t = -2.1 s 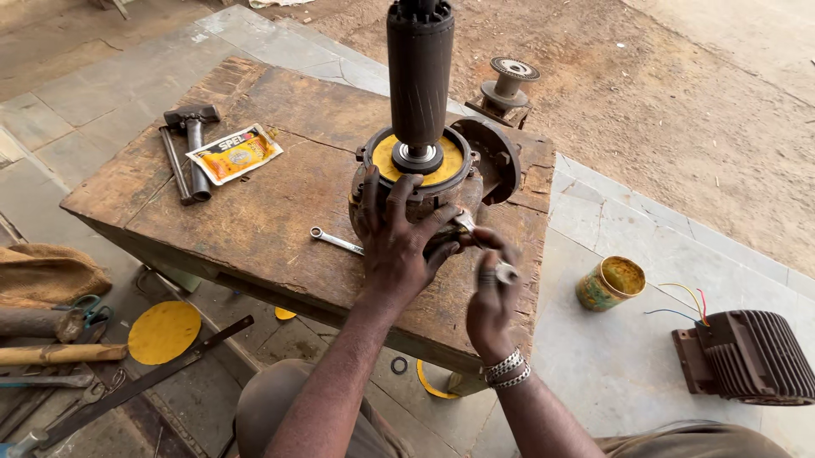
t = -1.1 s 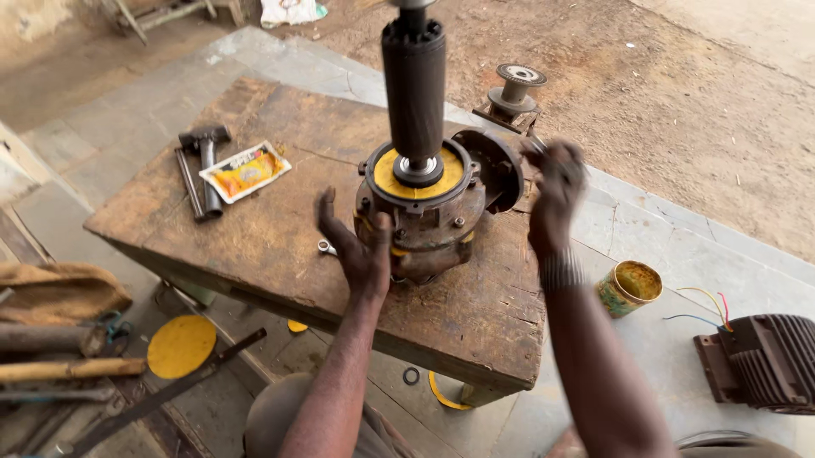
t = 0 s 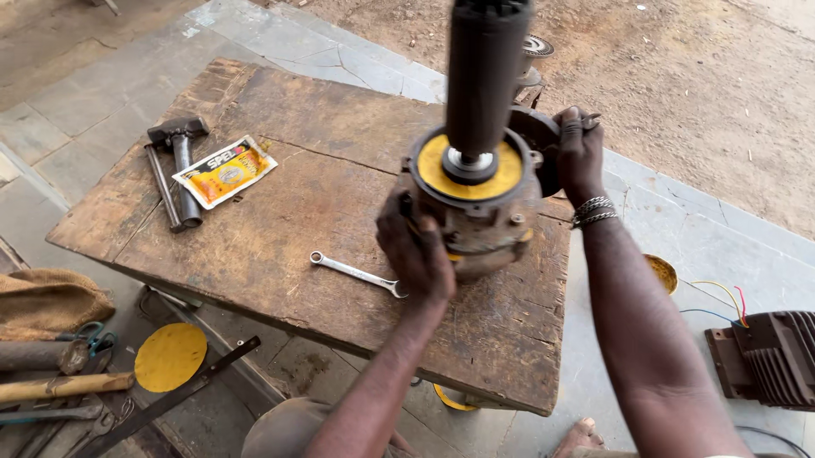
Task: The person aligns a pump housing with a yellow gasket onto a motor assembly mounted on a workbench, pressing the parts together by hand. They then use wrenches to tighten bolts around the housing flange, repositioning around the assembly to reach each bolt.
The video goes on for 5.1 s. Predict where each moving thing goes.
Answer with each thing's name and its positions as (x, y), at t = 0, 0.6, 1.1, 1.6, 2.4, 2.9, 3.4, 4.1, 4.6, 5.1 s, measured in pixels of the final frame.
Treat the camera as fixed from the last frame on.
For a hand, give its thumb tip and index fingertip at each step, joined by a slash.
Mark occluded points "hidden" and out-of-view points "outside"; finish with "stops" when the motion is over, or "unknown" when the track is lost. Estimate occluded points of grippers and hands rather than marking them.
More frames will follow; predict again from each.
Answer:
pump housing with rotor shaft and yellow gasket: (470, 165) (486, 172) (480, 165) (481, 167) (479, 167) (474, 167) (476, 169) stops
double open-end wrench: (585, 121) (635, 196) (566, 206) (571, 208) (590, 248) (568, 226) (573, 214) (565, 236) (569, 256) (577, 261)
left hand: (431, 220)/(399, 186) (523, 253)/(508, 219) (526, 263)/(531, 220) (526, 261)/(532, 223) (536, 262)/(534, 217) (503, 252)/(526, 222) (520, 260)/(529, 225) (519, 257)/(531, 225) (532, 254)/(535, 219) (536, 253)/(534, 216)
right hand: (571, 107)/(555, 128) (675, 183)/(632, 186) (598, 188)/(567, 199) (605, 189)/(577, 196) (640, 259)/(598, 254) (601, 220)/(576, 224) (606, 205)/(581, 213) (598, 241)/(563, 239) (602, 259)/(572, 257) (620, 259)/(587, 253)

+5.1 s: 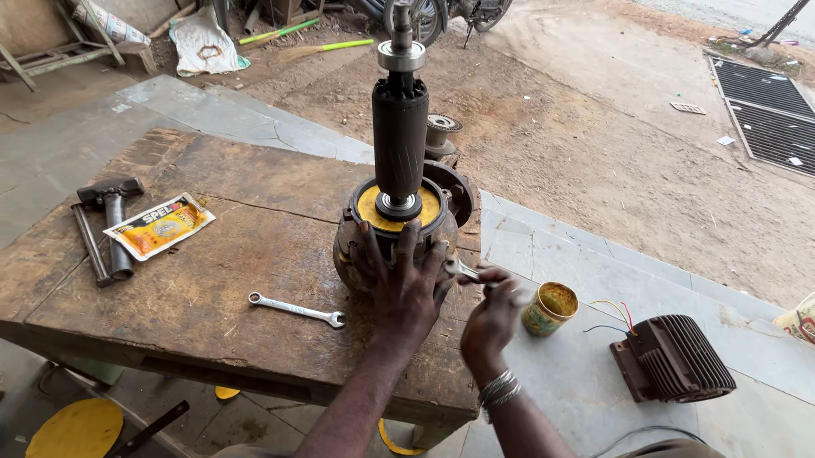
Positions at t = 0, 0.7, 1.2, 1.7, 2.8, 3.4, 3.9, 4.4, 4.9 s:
double open-end wrench: (484, 280) (478, 241) (477, 237) (478, 240) (482, 253) (462, 235) (471, 231) (477, 198) (482, 238)
left hand: (450, 276)/(443, 243) (440, 279)/(443, 248) (445, 282)/(444, 245) (452, 282)/(439, 234) (451, 283)/(435, 234) (350, 127)/(356, 120) (374, 198)/(370, 176) (371, 222)/(335, 196) (367, 230)/(346, 195)
right hand: (515, 274)/(491, 273) (501, 227)/(483, 235) (496, 225)/(483, 233) (503, 225)/(488, 234) (497, 243)/(479, 244) (460, 221)/(460, 213) (458, 211)/(450, 210) (484, 190)/(470, 194) (497, 229)/(480, 236)

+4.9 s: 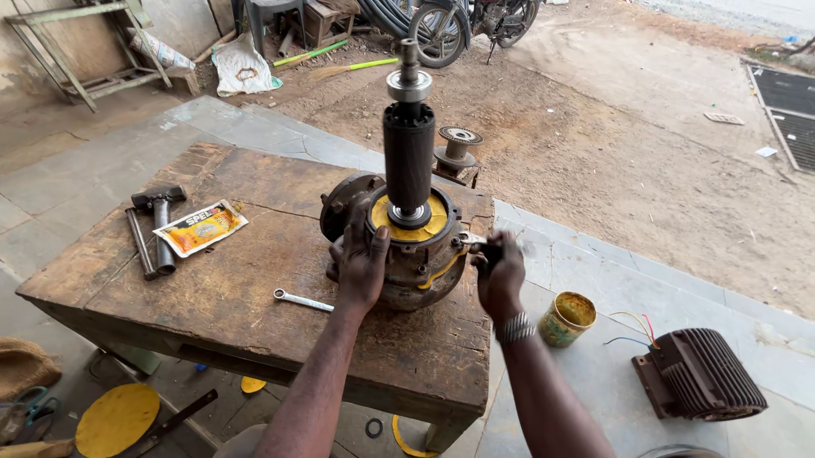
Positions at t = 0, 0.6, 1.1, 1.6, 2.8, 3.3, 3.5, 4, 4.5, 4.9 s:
double open-end wrench: (494, 243) (485, 273) (514, 271) (498, 250) (508, 265) (527, 262) (492, 249) (487, 262) (481, 270) (481, 267)
left hand: (383, 231)/(365, 201) (387, 232)/(365, 202) (386, 236)/(365, 204) (384, 236)/(362, 206) (352, 240)/(341, 205) (361, 243)/(335, 209) (363, 243)/(339, 209) (356, 241)/(338, 205) stops
right hand: (509, 234)/(492, 240) (510, 275)/(487, 269) (523, 264)/(506, 262) (523, 238)/(503, 243) (540, 268)/(516, 268) (544, 249)/(525, 252) (508, 240)/(495, 245) (506, 258)/(487, 260) (504, 272)/(489, 270) (497, 271)/(479, 268)

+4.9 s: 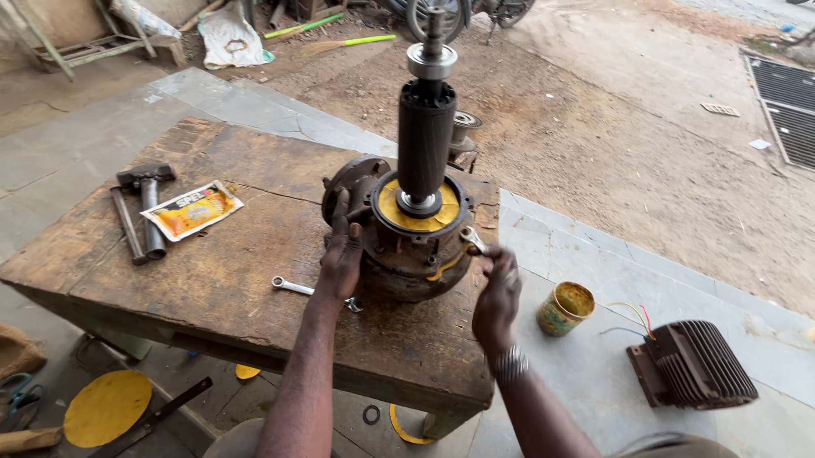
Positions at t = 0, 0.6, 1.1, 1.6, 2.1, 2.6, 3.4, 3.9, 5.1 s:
double open-end wrench: (489, 256) (498, 239) (495, 233) (497, 223) (496, 250) (504, 226) (497, 228) (498, 246) (462, 299)
silver combination wrench: (307, 290) (307, 290) (307, 290) (307, 290) (307, 290) (307, 290) (307, 290) (307, 290) (336, 304)
left hand: (357, 225)/(344, 190) (356, 227)/(346, 194) (348, 224)/(344, 192) (372, 242)/(343, 193) (416, 292)/(337, 201) (417, 289)/(349, 201) (445, 292)/(355, 232) (444, 293)/(359, 228) (333, 297)/(329, 280)
right hand: (506, 261)/(486, 257) (517, 231)/(497, 238) (514, 224)/(499, 229) (512, 205)/(499, 216) (511, 245)/(495, 243) (522, 216)/(507, 224) (542, 212)/(523, 223) (550, 253)/(532, 253) (448, 297)/(457, 295)

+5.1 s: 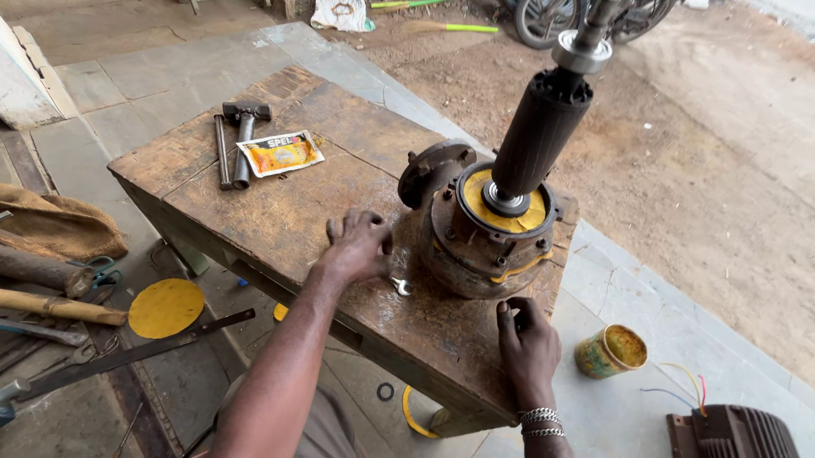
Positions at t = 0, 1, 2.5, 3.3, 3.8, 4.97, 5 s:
pump housing with rotor shaft and yellow gasket: (504, 200) (504, 200) (504, 200) (529, 201) stops
double open-end wrench: (514, 312) hidden (541, 334) (594, 253) (587, 266) (581, 280) (583, 280)
silver combination wrench: (388, 279) (293, 199) stops
left hand: (386, 271)/(386, 254) (411, 150)/(392, 134) (520, 323)/(515, 311) (506, 313)/(511, 250) (496, 324)/(508, 253) (490, 322)/(505, 254) (490, 321)/(505, 255)
right hand: (502, 305)/(510, 306) (492, 306)/(542, 275) (597, 313)/(605, 304) (627, 248)/(604, 249) (609, 270)/(591, 265) (606, 285)/(589, 276) (611, 289)/(594, 280)

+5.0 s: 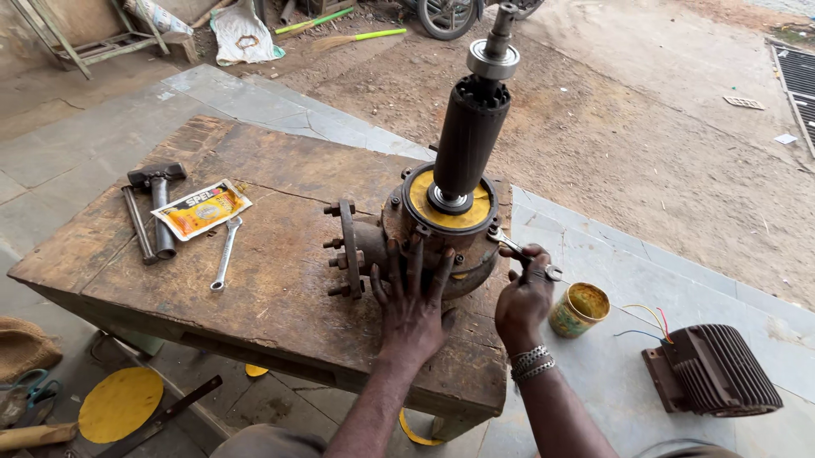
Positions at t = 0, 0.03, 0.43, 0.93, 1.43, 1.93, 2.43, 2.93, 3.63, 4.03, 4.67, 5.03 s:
double open-end wrench: (526, 254) (527, 254) (527, 242) (526, 248) (533, 236) (519, 216) (536, 228) (544, 248) (516, 221) (537, 244) (527, 227) (519, 263)
right hand: (548, 253)/(532, 249) (553, 255)/(536, 252) (544, 231)/(530, 235) (543, 253)/(524, 249) (552, 228)/(537, 234) (533, 197)/(521, 207) (561, 223)/(545, 223) (568, 245)/(543, 244) (538, 203)/(524, 212) (558, 239)/(538, 240) (549, 219)/(532, 224) (545, 250)/(525, 255)

